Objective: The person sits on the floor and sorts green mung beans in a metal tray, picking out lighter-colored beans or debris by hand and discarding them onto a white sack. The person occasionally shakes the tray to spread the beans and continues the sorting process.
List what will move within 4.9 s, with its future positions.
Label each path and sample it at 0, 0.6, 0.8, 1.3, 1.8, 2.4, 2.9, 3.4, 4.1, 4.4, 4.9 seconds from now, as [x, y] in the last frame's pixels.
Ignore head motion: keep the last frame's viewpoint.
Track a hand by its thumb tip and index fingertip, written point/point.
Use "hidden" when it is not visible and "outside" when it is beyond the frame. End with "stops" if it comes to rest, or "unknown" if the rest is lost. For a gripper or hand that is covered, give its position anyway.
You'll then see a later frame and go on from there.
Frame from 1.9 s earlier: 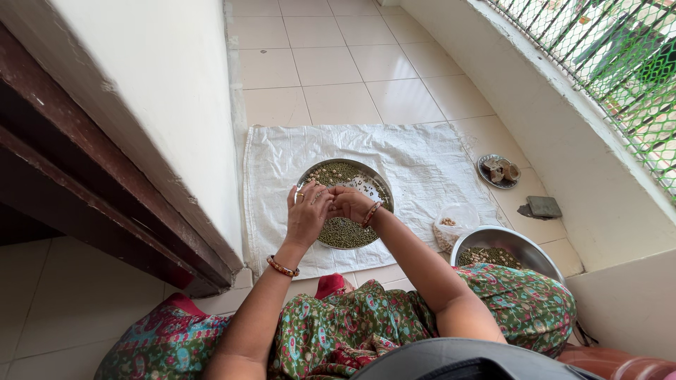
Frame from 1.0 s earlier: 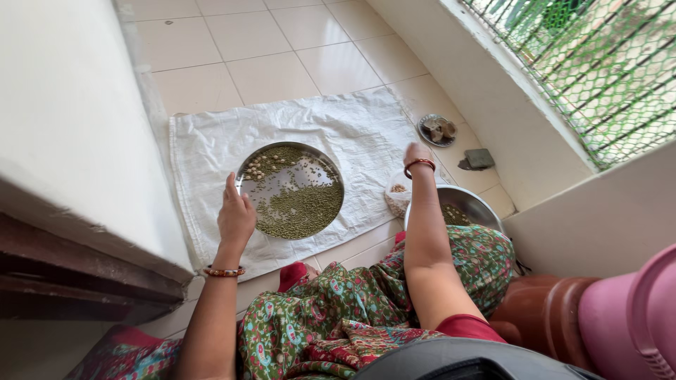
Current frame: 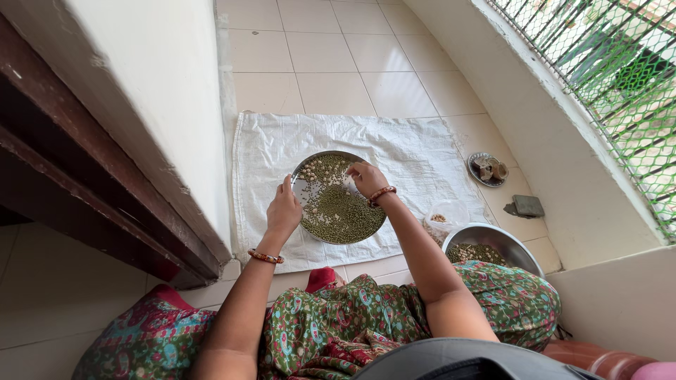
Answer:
right hand: [355, 176]/[349, 173] [345, 184]/[344, 184] [335, 177]/[332, 175] [334, 173]/[329, 168] [330, 182]/[330, 181] [334, 179]/[334, 177] [318, 194]/[322, 192] [324, 199]/[325, 195] [320, 191]/[321, 190] [310, 195]/[311, 192] [314, 216]/[316, 209]

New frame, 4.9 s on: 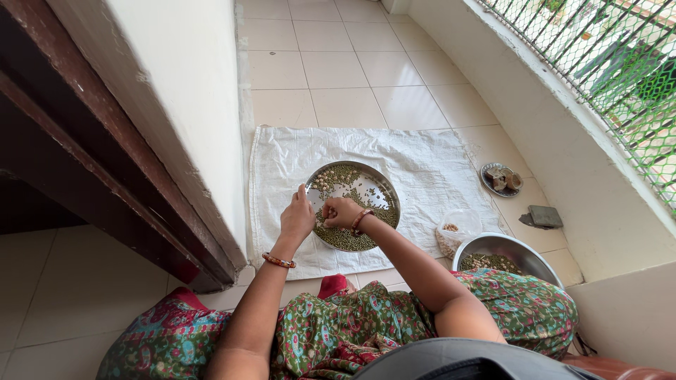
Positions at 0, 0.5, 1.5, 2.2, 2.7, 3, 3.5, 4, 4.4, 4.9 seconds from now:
round steel tray of mung beans: [353, 206] [349, 204] [340, 205] [323, 200] [336, 202] [338, 204] stops
left hand: [309, 204]/[299, 183] [307, 204]/[298, 183] [298, 199]/[296, 186] [281, 194]/[280, 184] [295, 199]/[290, 186] [297, 203]/[291, 187] [299, 206]/[294, 191] stops
right hand: [325, 224]/[326, 217] [386, 167]/[383, 170] [463, 209]/[464, 209] [358, 229]/[361, 221] [452, 204]/[452, 201] [430, 181]/[431, 180] [348, 184]/[339, 169] [349, 193]/[345, 190] [345, 201]/[343, 195] [360, 176]/[358, 177]

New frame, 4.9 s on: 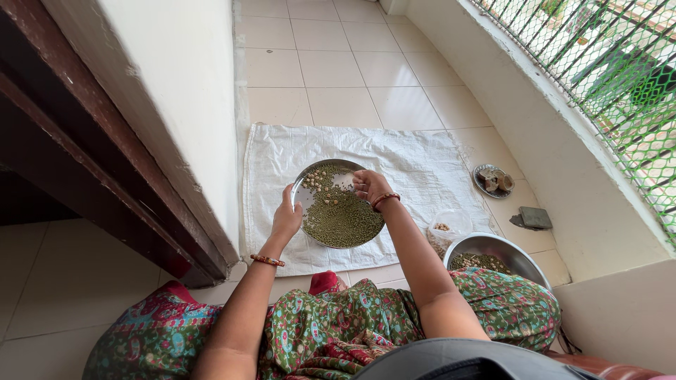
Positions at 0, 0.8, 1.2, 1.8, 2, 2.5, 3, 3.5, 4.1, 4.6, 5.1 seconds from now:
right hand: [357, 174]/[355, 175] [355, 190]/[359, 188] [353, 182]/[354, 182] [329, 192]/[328, 187] [329, 191]/[331, 189] [331, 192]/[329, 189] [332, 193]/[333, 191] [331, 203]/[332, 198] [336, 208]/[335, 204] [333, 209]/[331, 205] [326, 213]/[329, 208]

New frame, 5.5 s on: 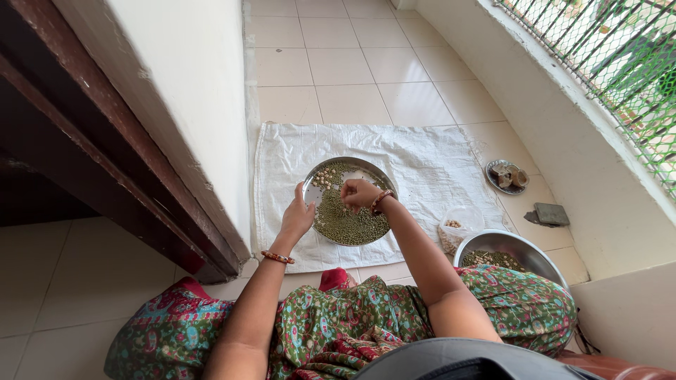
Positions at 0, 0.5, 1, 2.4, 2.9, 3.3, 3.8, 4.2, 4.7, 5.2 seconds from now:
left hand: [313, 205]/[298, 181] [312, 204]/[297, 181] [311, 204]/[298, 181] [304, 192]/[298, 181] stops
right hand: [344, 203]/[343, 200] [348, 206]/[348, 206] [342, 204]/[343, 203] [381, 171]/[376, 168] [338, 213]/[317, 204] [362, 218]/[358, 215] [366, 175]/[360, 177] [361, 179]/[356, 181] [345, 203]/[339, 209] [332, 215]/[325, 214]

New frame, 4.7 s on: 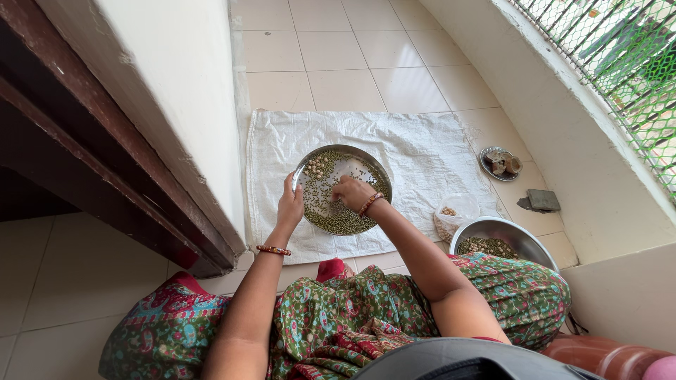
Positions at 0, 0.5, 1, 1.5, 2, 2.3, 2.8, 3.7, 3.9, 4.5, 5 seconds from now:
right hand: [340, 193]/[334, 199] [328, 206]/[320, 205] [375, 174]/[367, 168] [320, 210]/[309, 207] [347, 179]/[339, 165] [330, 181]/[314, 170] [336, 179]/[326, 186] [320, 185]/[318, 187] [327, 184]/[325, 182] [317, 184]/[320, 181] [314, 188]/[315, 185]

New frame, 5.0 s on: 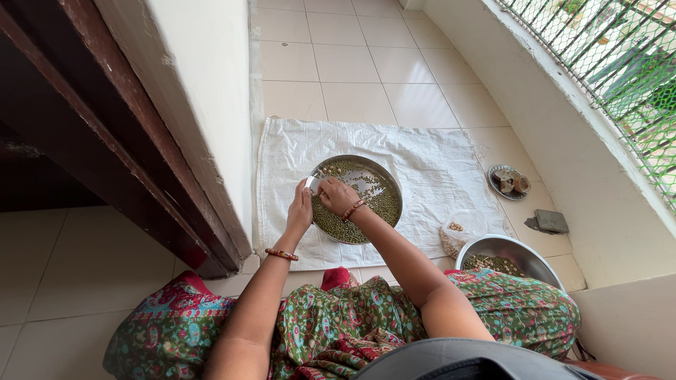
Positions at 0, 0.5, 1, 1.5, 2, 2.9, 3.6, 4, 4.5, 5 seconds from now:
right hand: [322, 194]/[323, 191] [323, 189]/[323, 185] [317, 194]/[315, 189] [325, 196]/[328, 196] [327, 201]/[328, 201] [345, 208]/[345, 204] [343, 210]/[352, 205] [350, 191]/[351, 193] [345, 205]/[346, 203] [341, 211]/[346, 207]

